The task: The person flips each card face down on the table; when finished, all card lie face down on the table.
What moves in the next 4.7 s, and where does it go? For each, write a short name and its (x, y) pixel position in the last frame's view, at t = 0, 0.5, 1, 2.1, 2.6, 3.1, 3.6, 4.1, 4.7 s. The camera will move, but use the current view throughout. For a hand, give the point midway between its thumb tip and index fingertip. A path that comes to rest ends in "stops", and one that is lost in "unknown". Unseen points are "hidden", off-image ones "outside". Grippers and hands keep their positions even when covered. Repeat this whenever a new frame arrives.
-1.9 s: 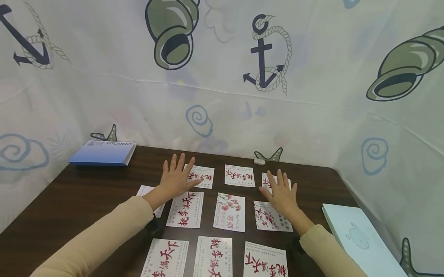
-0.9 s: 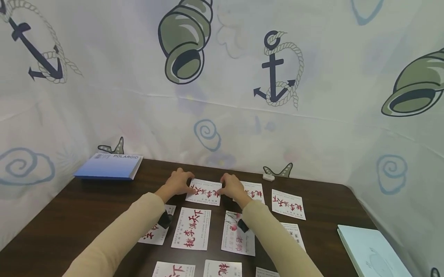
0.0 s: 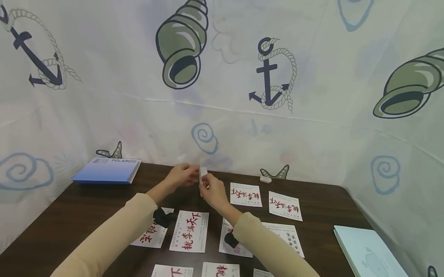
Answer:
small white card with red calligraphy: (203, 177) (195, 185) (193, 192) stops
small white card with red calligraphy: (246, 195) (246, 195) (246, 195) (247, 194) (245, 194) (246, 194) (245, 194) (240, 184) (240, 181)
left hand: (191, 169) (177, 183) (174, 190) (174, 189) (196, 179) (227, 179) (228, 182) (230, 176) (225, 179)
right hand: (194, 183) (202, 187) (202, 195) (250, 190) (251, 191) (251, 191) (248, 189) (231, 190) (242, 182)

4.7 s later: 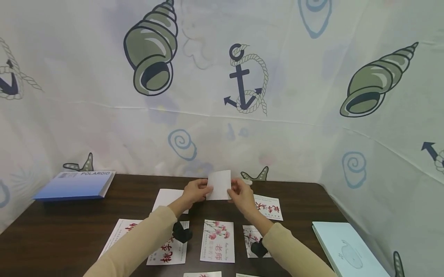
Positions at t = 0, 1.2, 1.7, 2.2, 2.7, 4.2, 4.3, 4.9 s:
small white card with red calligraphy: (219, 185) (219, 203) stops
small white card with red calligraphy: (267, 207) (265, 206) (266, 206) (265, 205) (265, 204) (262, 187) (262, 192) (262, 205)
left hand: (205, 185) (200, 200) (202, 195) (235, 190) (245, 194) (244, 193) (243, 196) (242, 208)
right hand: (222, 187) (262, 193) (272, 201) (272, 198) (270, 196) (270, 188) (270, 192) (269, 207)

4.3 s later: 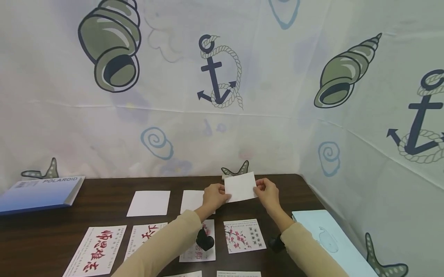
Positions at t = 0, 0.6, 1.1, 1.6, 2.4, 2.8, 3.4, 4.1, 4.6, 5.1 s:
small white card with red calligraphy: (241, 187) (242, 200) (242, 200) (241, 201) stops
white card with four red characters: (96, 250) (96, 250) (96, 250) (96, 250) (96, 250) (96, 250) (95, 251) (93, 252) (94, 245) (96, 233)
left hand: (223, 192) (222, 205) (222, 204) (221, 204) (154, 202) (89, 229) (80, 238) (76, 232) (82, 228) (91, 225)
right hand: (249, 187) (249, 201) (250, 202) (250, 202) (175, 200) (126, 222) (112, 233) (101, 238) (77, 251) (95, 233)

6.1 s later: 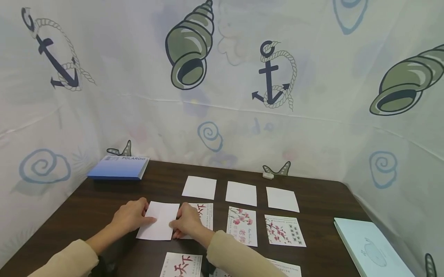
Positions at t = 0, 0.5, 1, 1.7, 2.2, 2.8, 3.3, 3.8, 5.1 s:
white card with five red characters: (196, 220) (196, 220) (199, 220) (198, 217) (200, 217) (204, 218) (201, 210) (198, 221) (199, 220)
left hand: (146, 215) (145, 214) (146, 214) (181, 199) (187, 199) (194, 195) (191, 205) (185, 212) (193, 205)
right hand: (169, 221) (201, 204) (205, 207) (208, 208) (207, 206) (193, 212) (206, 208) (207, 220) (247, 213)

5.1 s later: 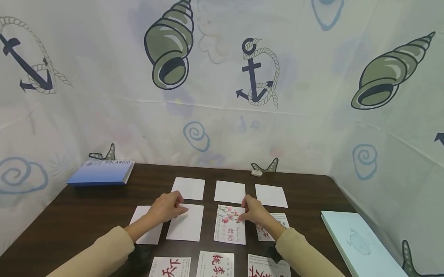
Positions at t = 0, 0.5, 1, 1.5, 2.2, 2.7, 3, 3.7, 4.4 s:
left hand: (180, 207) (213, 206) (214, 205) (219, 204) (211, 215) (211, 219) (211, 218) (212, 214) (234, 210)
right hand: (235, 212) (237, 210) (226, 211) (220, 217) (234, 218) (235, 225) (242, 217) (278, 217) (280, 216)

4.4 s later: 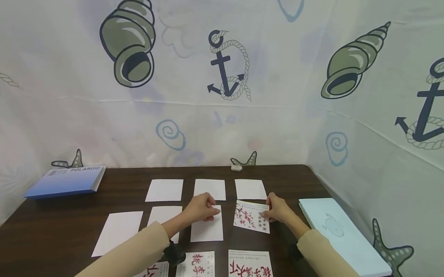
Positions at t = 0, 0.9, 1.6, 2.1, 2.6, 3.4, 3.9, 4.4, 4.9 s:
white card with plum blossoms: (252, 217) (249, 216) (247, 210) (251, 200) (252, 216) stops
left hand: (212, 208) (228, 201) (236, 203) (233, 204) (230, 216) (230, 219) (204, 219) (136, 259) (124, 274)
right hand: (258, 210) (249, 208) (240, 209) (256, 201) (261, 215) (263, 219) (226, 215) (163, 255) (156, 269)

